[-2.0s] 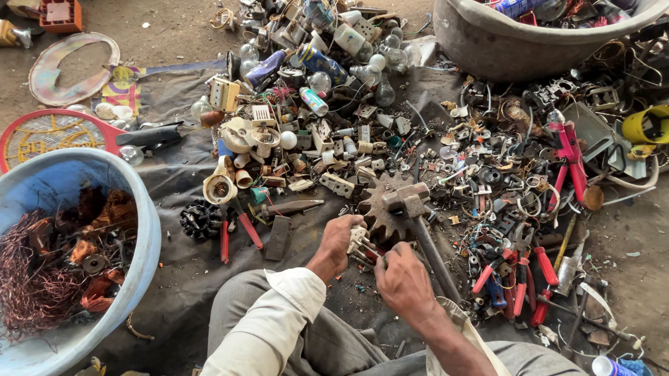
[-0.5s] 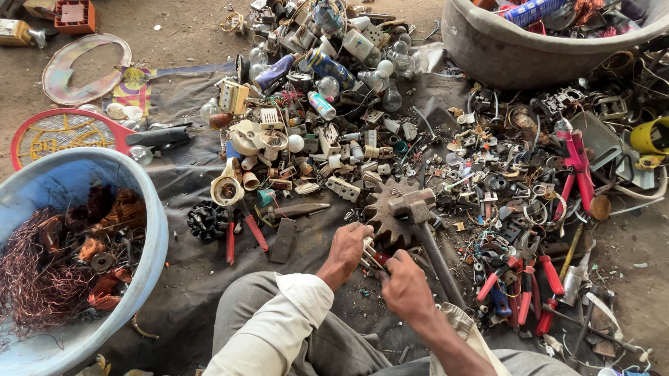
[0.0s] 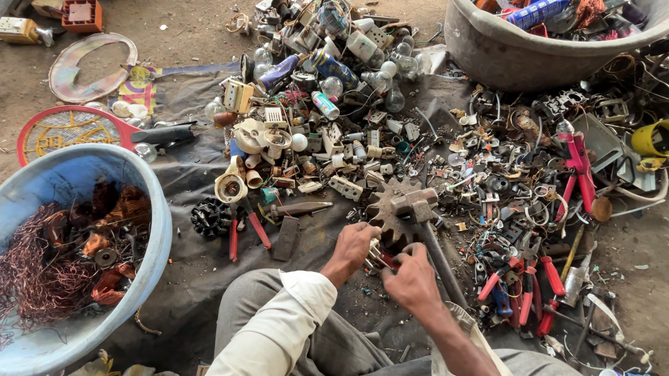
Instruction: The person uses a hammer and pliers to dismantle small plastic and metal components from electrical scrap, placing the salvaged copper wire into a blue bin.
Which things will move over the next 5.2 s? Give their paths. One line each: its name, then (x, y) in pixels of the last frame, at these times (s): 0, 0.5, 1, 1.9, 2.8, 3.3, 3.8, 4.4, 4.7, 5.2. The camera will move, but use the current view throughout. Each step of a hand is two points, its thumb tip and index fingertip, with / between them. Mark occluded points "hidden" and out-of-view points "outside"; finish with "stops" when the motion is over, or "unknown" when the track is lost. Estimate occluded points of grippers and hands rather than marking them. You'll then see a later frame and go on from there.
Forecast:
white electrical plug body with metal pins: (373, 253) (372, 246) (374, 247) (372, 248) (372, 247) (372, 246) (374, 243) (374, 247) (372, 241) (368, 240)
green-handled screwdriver: (390, 267) (393, 268) (387, 260) (386, 257) (390, 265) (387, 258) (393, 264) (393, 264) (389, 260) (381, 257)
left hand: (376, 228)/(376, 240) (373, 222)/(377, 233) (375, 224)/(381, 233) (374, 222)/(380, 231) (373, 225)/(378, 232) (373, 224)/(379, 231) (375, 224)/(379, 232) (373, 224)/(378, 233) (373, 221)/(381, 228) (368, 219)/(374, 224)
right hand: (389, 272)/(398, 264) (387, 270)/(388, 270) (387, 263)/(384, 272) (385, 260)/(393, 258) (386, 264)/(394, 249) (393, 260)/(395, 266) (387, 268)/(390, 265) (388, 264)/(400, 252) (390, 263)/(388, 274) (384, 262)/(388, 264)

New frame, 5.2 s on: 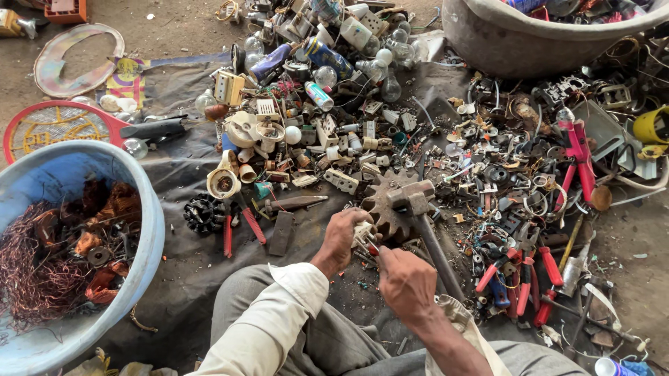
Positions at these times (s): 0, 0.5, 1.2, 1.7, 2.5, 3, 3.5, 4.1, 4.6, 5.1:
white electrical plug body with metal pins: (364, 234) (367, 236) (368, 237) (366, 236) (363, 232) (373, 244) (376, 246) (364, 230) (360, 229) (364, 233)
green-handled screwdriver: (377, 251) (383, 251) (385, 253) (382, 249) (382, 243) (386, 249) (389, 254) (406, 249) (379, 258) (381, 259)
left hand: (363, 213)/(370, 218) (366, 215)/(373, 222) (367, 218)/(375, 227) (365, 217)/(372, 225) (360, 208)/(372, 218) (368, 209)/(382, 229) (380, 211)/(384, 230) (367, 207)/(375, 215) (358, 205)/(370, 214) (366, 212)/(375, 220)
right hand: (380, 256)/(384, 258) (385, 255)/(386, 266) (391, 256)/(388, 268) (385, 252)/(387, 249) (394, 249)/(396, 247) (370, 268)/(384, 222) (373, 260)/(388, 228) (402, 261)/(397, 239) (381, 262)/(374, 254) (384, 260)/(376, 253)

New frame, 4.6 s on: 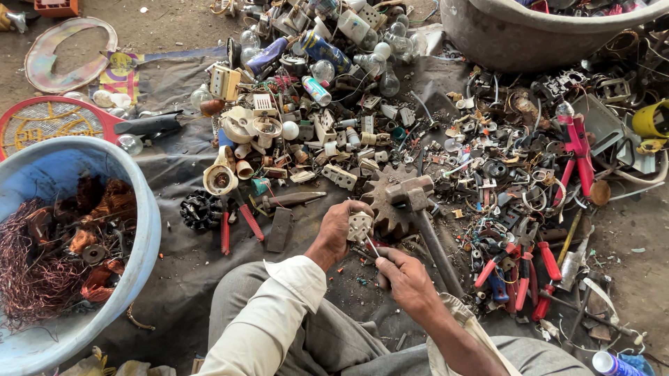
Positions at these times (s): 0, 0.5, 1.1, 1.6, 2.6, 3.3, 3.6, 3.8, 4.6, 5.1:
white electrical plug body with metal pins: (359, 227) (363, 230) (368, 233) (370, 233) (366, 229) (365, 225) (365, 227) (368, 226) (385, 238) (391, 249)
green-handled screwdriver: (377, 256) (379, 256) (387, 263) (392, 268) (392, 256) (392, 255) (386, 252) (397, 252) (400, 248) (407, 242)
left hand: (356, 203)/(369, 212) (364, 210)/(373, 218) (370, 215)/(372, 215) (372, 217)/(374, 217) (373, 219)/(373, 218) (370, 214)/(370, 212) (371, 216)/(371, 214) (371, 214)/(371, 212) (382, 214)/(384, 226) (369, 209)/(376, 222)
right hand: (379, 260)/(373, 251) (383, 258)/(374, 251) (385, 250)/(376, 259) (390, 251)/(380, 257) (379, 255)/(386, 253) (379, 254)/(388, 250) (385, 252)/(385, 266) (386, 249)/(397, 252) (374, 250)/(391, 232) (399, 258)/(385, 239)

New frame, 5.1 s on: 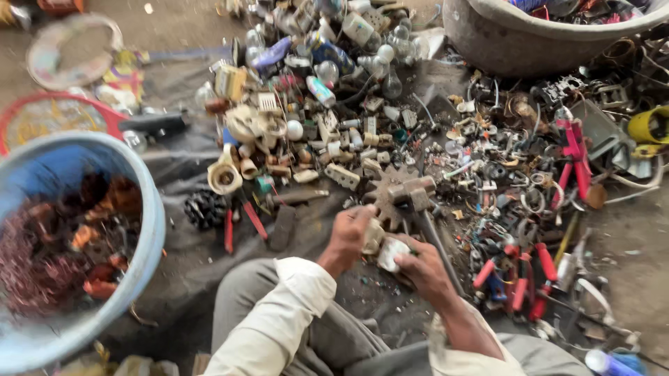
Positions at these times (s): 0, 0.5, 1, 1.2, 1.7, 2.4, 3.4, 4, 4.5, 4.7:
white electrical plug body with metal pins: (392, 254) (392, 253) (390, 251) (389, 248) (386, 243) (357, 221) (390, 250) (306, 195) (322, 206) (343, 244)
white plastic plug cover: (371, 236) (356, 250) (343, 262) (338, 266) stops
green-handled screwdriver: (410, 247) (409, 252) (410, 258) (409, 253) (405, 240) (382, 261) (332, 294) stops
left hand: (371, 213)/(378, 226) (359, 225)/(349, 228) (364, 239)/(350, 238) (380, 251)/(378, 237) (383, 263)/(382, 232) (350, 214)/(370, 215) (394, 261)/(399, 240) (291, 185)/(302, 178) (312, 208)/(317, 202) (358, 233)/(354, 232)
right hand: (400, 262)/(386, 244) (404, 254)/(382, 240) (400, 248)/(387, 249) (393, 255)/(387, 237) (402, 245)/(396, 229) (384, 265)/(384, 260) (400, 258)/(390, 249) (368, 286)/(372, 274) (327, 271)/(330, 269) (260, 246)/(268, 235)

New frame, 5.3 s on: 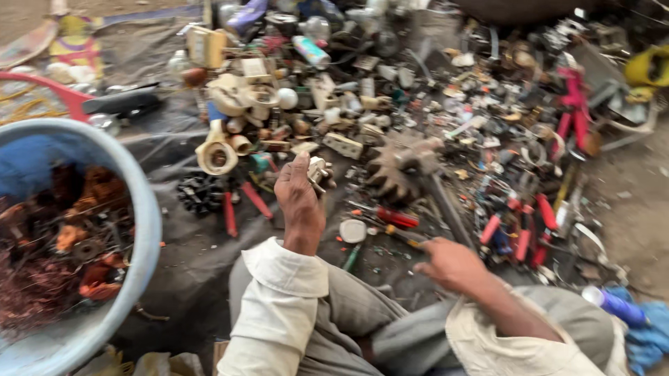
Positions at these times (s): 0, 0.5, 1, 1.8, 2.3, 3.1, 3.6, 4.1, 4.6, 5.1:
white electrical plug body with metal pins: (317, 172) (343, 179) (344, 178) (353, 188) (356, 188) (355, 192) (343, 182) (405, 223) stops
pliers with red and black handles: (515, 217) (513, 236) (531, 213) (378, 244) (381, 246) (390, 237) (382, 246) (391, 271) stops
left hand: (300, 156)/(311, 163) (336, 161)/(341, 172) (335, 159)/(339, 155) (354, 179)/(363, 177) (363, 180)/(370, 181) (367, 177)/(355, 183) (345, 162)/(347, 177) (410, 221)/(409, 221) stops
right hand: (413, 267)/(416, 244) (504, 202)/(509, 200) (557, 200)/(549, 218) (396, 289)/(376, 259) (398, 288)/(372, 249) (401, 262)/(396, 245) (386, 278)/(386, 251) (406, 230)/(396, 234) stops

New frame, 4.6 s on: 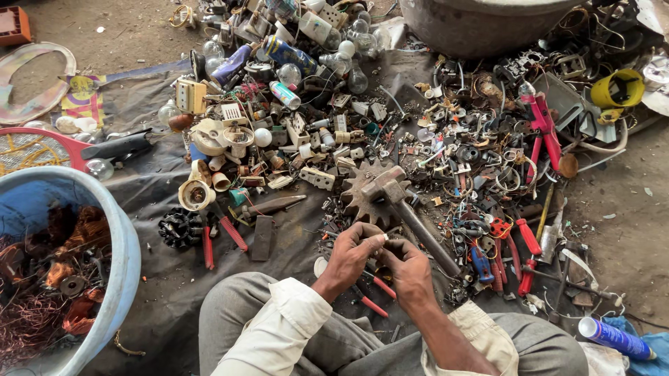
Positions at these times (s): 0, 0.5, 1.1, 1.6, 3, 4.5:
white electrical plug body with metal pins: (379, 240) (379, 239) (379, 239) (378, 239) (379, 239) (350, 214)
left hand: (380, 237)/(381, 238) (378, 235)/(379, 236) (379, 234)/(381, 236) (378, 236)/(380, 236) (380, 238)/(381, 236) (357, 206)/(356, 208)
right hand: (382, 249)/(377, 248) (384, 247)/(376, 248) (386, 246)/(378, 246) (386, 247)/(377, 247) (384, 252)/(386, 243) (369, 297)/(371, 287)

